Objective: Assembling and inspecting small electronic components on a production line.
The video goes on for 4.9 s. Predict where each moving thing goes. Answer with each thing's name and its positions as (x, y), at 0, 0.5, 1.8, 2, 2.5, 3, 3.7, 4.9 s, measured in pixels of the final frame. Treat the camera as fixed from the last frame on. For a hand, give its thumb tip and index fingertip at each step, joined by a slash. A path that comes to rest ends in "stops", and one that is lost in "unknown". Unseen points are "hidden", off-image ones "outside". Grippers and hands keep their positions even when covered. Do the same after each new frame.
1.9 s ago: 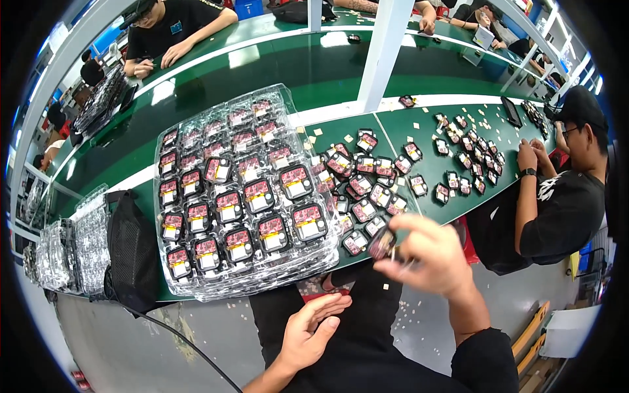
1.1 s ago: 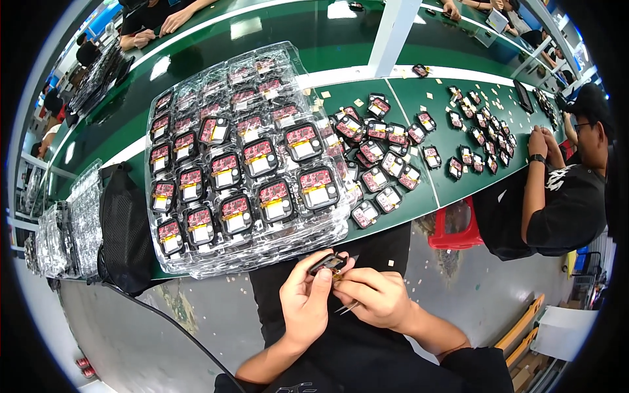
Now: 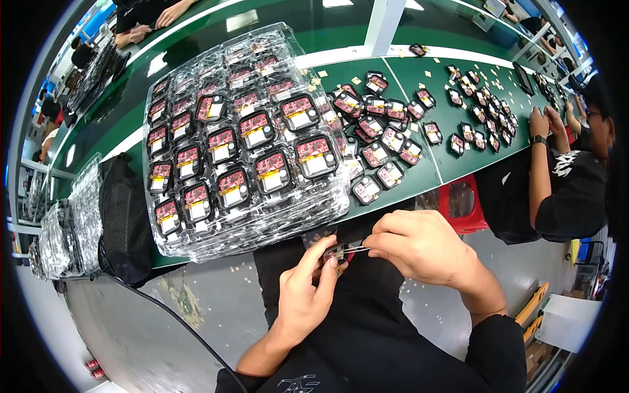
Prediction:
metal tweezers: (356, 250) (353, 249) (366, 247) (352, 255) (370, 284) (337, 294) (367, 266) (365, 256)
black watch module with red circuit board: (333, 255) (332, 255) (313, 249) (315, 252) (315, 250) (326, 251) (322, 256) (338, 260)
left hand: (336, 259)/(333, 237) (333, 262)/(330, 238) (310, 256)/(305, 232) (312, 257)/(303, 231) (315, 254)/(307, 232) (326, 255)/(322, 241) (324, 257)/(319, 238) (336, 270)/(334, 243)
right hand: (381, 257)/(374, 247) (382, 259)/(374, 247) (385, 255)/(375, 243) (367, 258)/(370, 253) (355, 289)/(353, 274) (346, 277)/(338, 269) (349, 265)/(341, 250) (343, 259)/(349, 252)

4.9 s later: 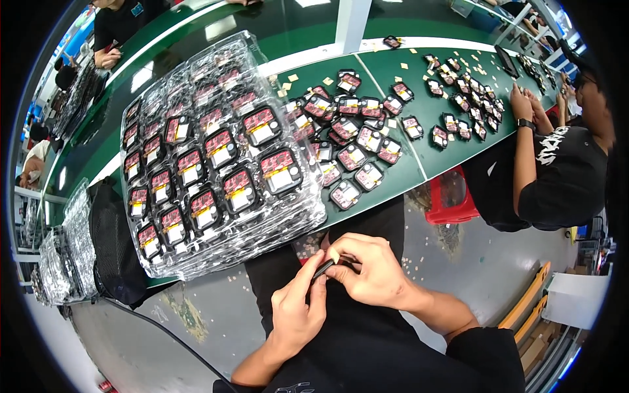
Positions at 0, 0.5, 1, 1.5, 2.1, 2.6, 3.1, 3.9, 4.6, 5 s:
metal tweezers: (350, 261) (416, 92) hidden hidden hidden (325, 296) (344, 261) (337, 273) (335, 256) (336, 259)
black watch module with red circuit board: (323, 267) (394, 95) (376, 79) stops
black watch module with red circuit board: (392, 41) (392, 41) (391, 40) (391, 48) (318, 255) (319, 250) (324, 252) (321, 258) stops
left hand: (323, 277)/(318, 251) (343, 289)/(326, 251) (326, 284)/(313, 251) (324, 280)/(314, 249) (293, 263)/(303, 242) (292, 250)/(298, 229) (319, 259)/(316, 231) (311, 266)/(314, 240) stops
right hand: (328, 266)/(333, 259) (406, 93)/(408, 86) (381, 57)/(384, 54) (391, 58)/(395, 51) (330, 271)/(321, 254) (320, 280)/(325, 262) (362, 270)/(348, 244) (365, 278)/(355, 266) (355, 265)/(354, 255) (354, 260)/(350, 249)

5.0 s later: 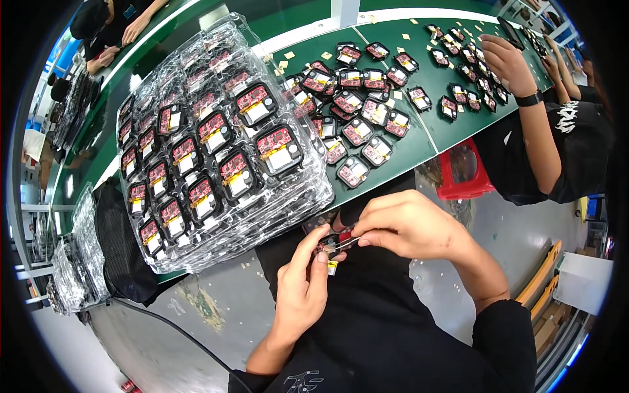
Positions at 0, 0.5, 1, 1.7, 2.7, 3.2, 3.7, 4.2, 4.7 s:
metal tweezers: (347, 242) (342, 244) (354, 245) (350, 280) (357, 250) (358, 256) (354, 256) (359, 247) (368, 238)
black watch module with red circuit board: (328, 246) (324, 247) (320, 246) (316, 242) (324, 247) (325, 246) stops
left hand: (323, 253)/(326, 226) (320, 255)/(322, 227) (315, 254)/(316, 228) (315, 252)/(303, 223) (329, 257)/(317, 231) (328, 253)/(318, 232) (330, 251)/(323, 234) stops
right hand: (366, 242)/(361, 231) (362, 250)/(360, 238) (370, 245)/(368, 235) (352, 263)/(341, 253) (346, 249)/(343, 237) (350, 252)/(346, 241) (346, 253)/(342, 240) (347, 247)/(344, 237) (340, 246)/(345, 232)

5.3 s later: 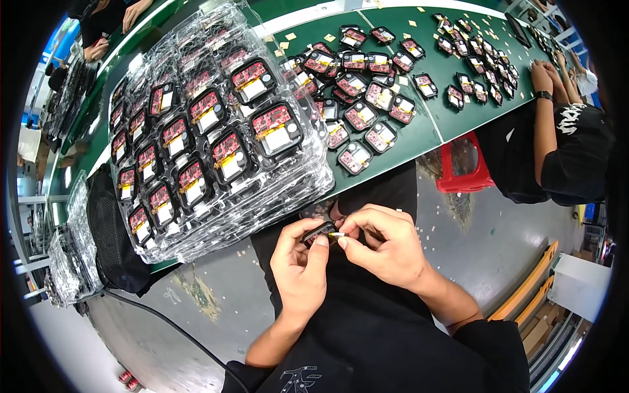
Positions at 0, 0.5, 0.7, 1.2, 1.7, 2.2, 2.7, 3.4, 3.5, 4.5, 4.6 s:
metal tweezers: (371, 234) (364, 234) (364, 234) (363, 232) (367, 223) (369, 221) (370, 227) (441, 88) (431, 59) (442, 53) (426, 139)
black watch module with red circuit board: (319, 235) (322, 231) (323, 228) (325, 228) (328, 232) (329, 232) (332, 240) (410, 91) (404, 65) (402, 54) (401, 52)
black watch module with red circuit board: hidden hidden hidden hidden hidden hidden hidden hidden hidden (410, 48) (389, 151)
left hand: (323, 237)/(316, 219) (325, 241)/(319, 210) (323, 240)/(318, 208) (326, 239)/(321, 208) (329, 243)/(324, 214) (324, 242)/(325, 212) (332, 250)/(336, 225) (348, 261)/(337, 220) (357, 262)/(350, 227) (343, 259)/(333, 232) (352, 258)/(324, 224)
right hand: (345, 241)/(345, 229) (343, 239)/(343, 224) (343, 237)/(344, 224) (341, 236)/(341, 222) (342, 234)/(345, 219) (343, 233)/(348, 224) (345, 233)/(344, 227) (424, 85)/(425, 79) (420, 57)/(425, 53) (402, 58)/(402, 37) (381, 159)/(380, 117)

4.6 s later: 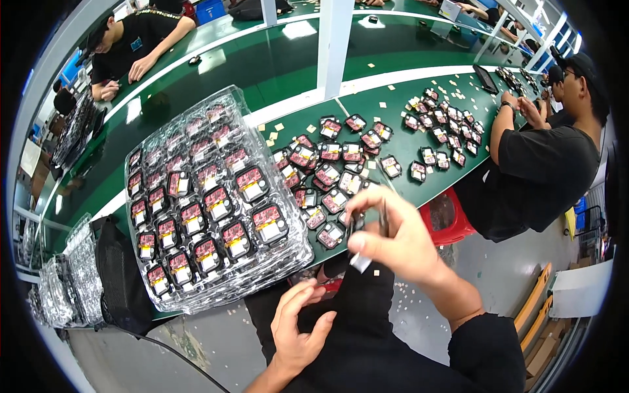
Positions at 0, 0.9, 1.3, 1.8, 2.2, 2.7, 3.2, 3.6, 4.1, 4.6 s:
metal tweezers: (383, 221) (327, 286) (326, 287) (328, 291) (321, 295) (326, 293) (322, 297) (325, 293) (324, 299) (332, 281)
black watch module with red circuit board: (355, 232) (306, 290) (310, 294) (316, 300) (306, 298) (307, 295) (304, 294) stops
left hand: (333, 313)/(309, 287) (299, 292)/(296, 273) (304, 296)/(305, 279) (307, 304)/(314, 286) (300, 301)/(300, 282) (302, 300)/(297, 282) (299, 297)/(295, 280) (299, 297)/(296, 280) (299, 297)/(296, 279) (298, 303)/(289, 285)
right hand: (349, 240)/(349, 206) (343, 294)/(337, 283) (353, 292)/(341, 280) (349, 281)/(347, 278) (353, 302)/(344, 292) (346, 303)/(342, 292) (339, 300)/(336, 290) (341, 300)/(341, 291) (341, 297)/(342, 292) (343, 285)/(349, 280)

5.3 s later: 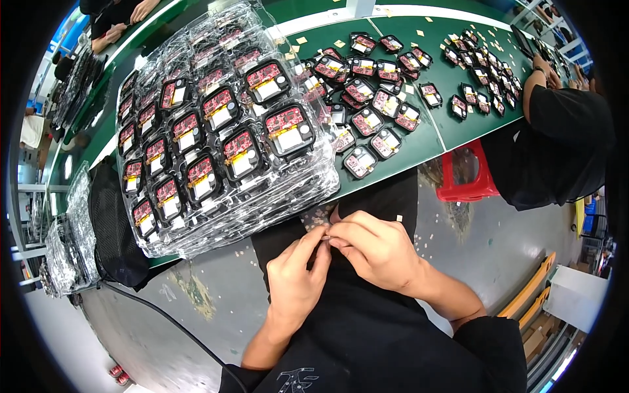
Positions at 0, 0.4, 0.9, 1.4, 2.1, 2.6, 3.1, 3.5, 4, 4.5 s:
metal tweezers: (362, 229) (367, 234) (372, 241) (366, 243) (360, 239) hidden hidden hidden hidden hidden
black watch module with red circuit board: (322, 241) (324, 237) (324, 237) (328, 234) (336, 241) (379, 96) (386, 71) stops
black watch module with red circuit board: (450, 55) (450, 55) (450, 55) (450, 55) (450, 55) (450, 55) (450, 55) (449, 55) (444, 54) (422, 39)
left hand: (324, 242)/(322, 225) (324, 240)/(316, 225) (320, 240)/(313, 226) (328, 244)/(322, 222) (330, 247)/(331, 227) (349, 260)/(343, 225) (346, 255)/(339, 226) (346, 254)/(341, 227) unknown
right hand: (333, 246)/(330, 224) (346, 239)/(343, 226) (343, 244)/(343, 233) (341, 241)/(338, 232) (336, 242)/(344, 230) (389, 99)/(396, 85) (386, 60)/(394, 54) (441, 68)/(438, 59) (445, 52)/(455, 54) (421, 64)/(431, 61)

